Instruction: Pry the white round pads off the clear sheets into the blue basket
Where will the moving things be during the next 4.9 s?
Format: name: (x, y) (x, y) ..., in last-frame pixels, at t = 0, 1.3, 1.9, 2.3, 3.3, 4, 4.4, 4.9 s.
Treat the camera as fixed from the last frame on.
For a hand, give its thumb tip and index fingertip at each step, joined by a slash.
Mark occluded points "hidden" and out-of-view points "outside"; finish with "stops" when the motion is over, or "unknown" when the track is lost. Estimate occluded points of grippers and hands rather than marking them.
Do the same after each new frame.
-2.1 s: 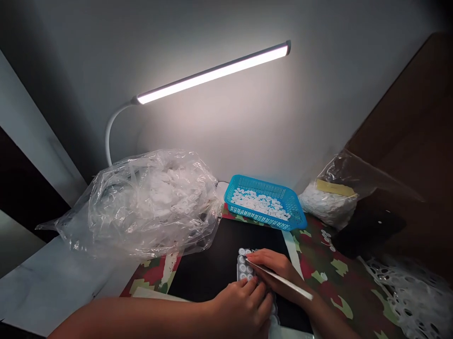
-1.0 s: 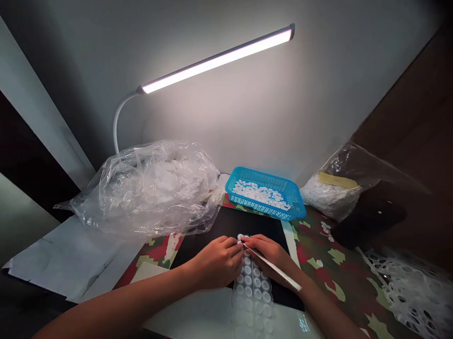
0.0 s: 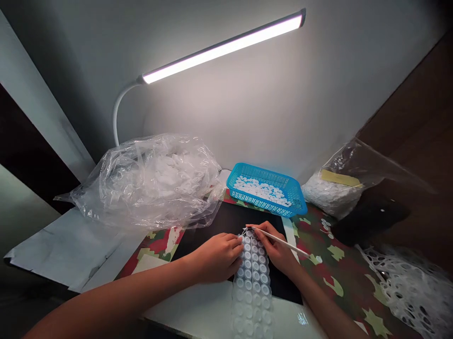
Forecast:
white stick-like prying tool: (279, 240) (282, 240) (301, 228) (318, 226) (311, 233) (283, 256) (283, 260) (282, 266)
blue plastic basket: (265, 190) (265, 190) (265, 190) (265, 190) (257, 196) stops
left hand: (242, 260)/(245, 253) (243, 261)/(244, 255) (243, 261)/(243, 258) (242, 260)/(243, 259) (243, 259)/(246, 256) (251, 278)/(256, 250) stops
right hand: (257, 231)/(251, 232) (261, 232)/(252, 228) (276, 220)/(269, 219) (298, 211)/(292, 207) (286, 218)/(279, 209) (259, 243)/(249, 239) (258, 247)/(251, 243) (257, 247)/(248, 244)

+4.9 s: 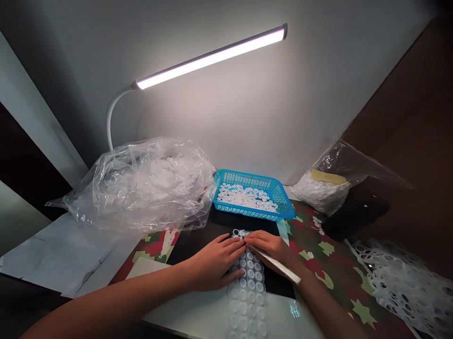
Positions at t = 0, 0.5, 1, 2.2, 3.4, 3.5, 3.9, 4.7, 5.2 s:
white stick-like prying tool: (274, 263) (273, 266) (290, 242) (286, 251) (279, 270) (279, 270) (299, 243) (329, 241) (287, 248)
left hand: (245, 275)/(250, 250) (245, 275)/(250, 250) (244, 276)/(251, 251) (246, 281)/(256, 254) (246, 285)/(256, 254) (247, 286)/(256, 254) stops
right hand: (251, 246)/(242, 243) (250, 244)/(239, 239) (265, 227)/(257, 221) (261, 236)/(255, 233) (254, 246)/(246, 244) (255, 244)/(246, 244) (270, 226)/(265, 224) (293, 215)/(292, 213) (262, 242)/(259, 242)

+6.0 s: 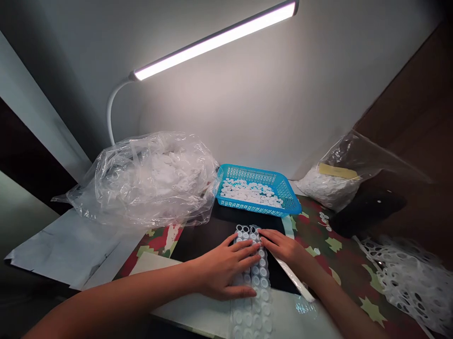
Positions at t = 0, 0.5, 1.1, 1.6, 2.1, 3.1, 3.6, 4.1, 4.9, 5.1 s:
white stick-like prying tool: (292, 275) (307, 246) (311, 250) (316, 245) (302, 270) (297, 285) (328, 241) (319, 229) (302, 245) (299, 257)
right hand: (268, 244)/(259, 243) (279, 227)/(275, 226) (286, 226)/(281, 222) (295, 222)/(290, 217) (272, 246)/(265, 248) (271, 250)/(258, 244) (296, 222)/(292, 219) (289, 219)/(288, 222) (273, 240)/(267, 240) (270, 243)/(263, 241)

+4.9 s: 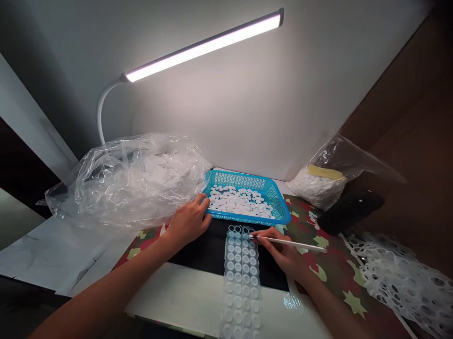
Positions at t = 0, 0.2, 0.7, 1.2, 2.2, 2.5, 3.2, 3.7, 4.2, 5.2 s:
white stick-like prying tool: (290, 243) (287, 255) (282, 259) (279, 265) (275, 273) (284, 250) (282, 251) (279, 246) (309, 248) (276, 260)
left hand: (207, 212)/(210, 208) (219, 227)/(225, 218) (245, 280)/(253, 257) (244, 280)/(253, 259) (244, 280)/(252, 259) (244, 281)/(252, 260) (244, 281)/(251, 260) (244, 281)/(250, 261) (244, 280)/(251, 260) (244, 279)/(248, 257)
right hand: (263, 239)/(257, 240) (260, 242)/(253, 241) (256, 248)/(248, 249) (253, 249)/(246, 248) (256, 247)/(242, 240) (262, 235)/(253, 232) (266, 238)/(258, 232) (272, 233)/(265, 232) (274, 229)/(268, 221) (251, 248)/(245, 244)

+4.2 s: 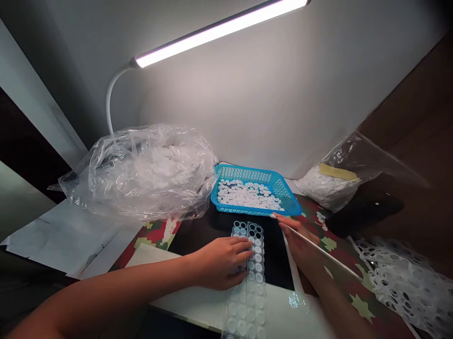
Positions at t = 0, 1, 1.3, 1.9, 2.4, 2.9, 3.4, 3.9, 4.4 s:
white stick-like prying tool: (319, 249) (283, 258) (279, 260) (286, 253) (305, 245) (272, 260) (270, 261) (280, 244) (307, 254)
left hand: (249, 276)/(256, 257) (249, 274)/(254, 253) (249, 274)/(251, 252) (249, 275)/(249, 257) (249, 274)/(249, 256) (248, 274)/(246, 262) (248, 274)/(243, 264) (247, 274)/(249, 257) (248, 276)/(248, 256)
right hand: (282, 227)/(276, 218) (257, 245)/(250, 240) (255, 246)/(248, 242) (260, 233)/(251, 230) (272, 225)/(266, 221) (248, 242)/(240, 241) (245, 242)/(238, 241) (258, 227)/(250, 224) (273, 230)/(267, 223)

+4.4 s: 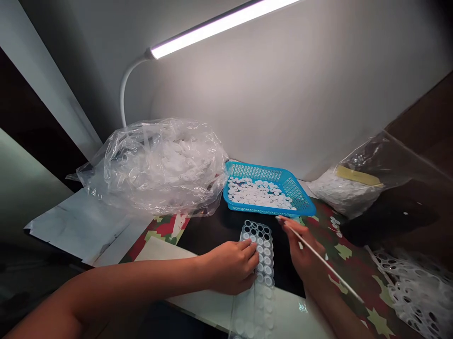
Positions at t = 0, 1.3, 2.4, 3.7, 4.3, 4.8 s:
white stick-like prying tool: (323, 261) (287, 273) (297, 266) (296, 269) (294, 260) (295, 256)
left hand: (257, 277)/(257, 257) (256, 280)/(251, 278) (258, 279)/(257, 271) (256, 270)/(255, 258) stops
right hand: (285, 232)/(279, 224) (257, 252)/(246, 246) (268, 245)/(256, 238) (264, 249)/(253, 248) (266, 243)/(255, 240) (266, 241)/(256, 238)

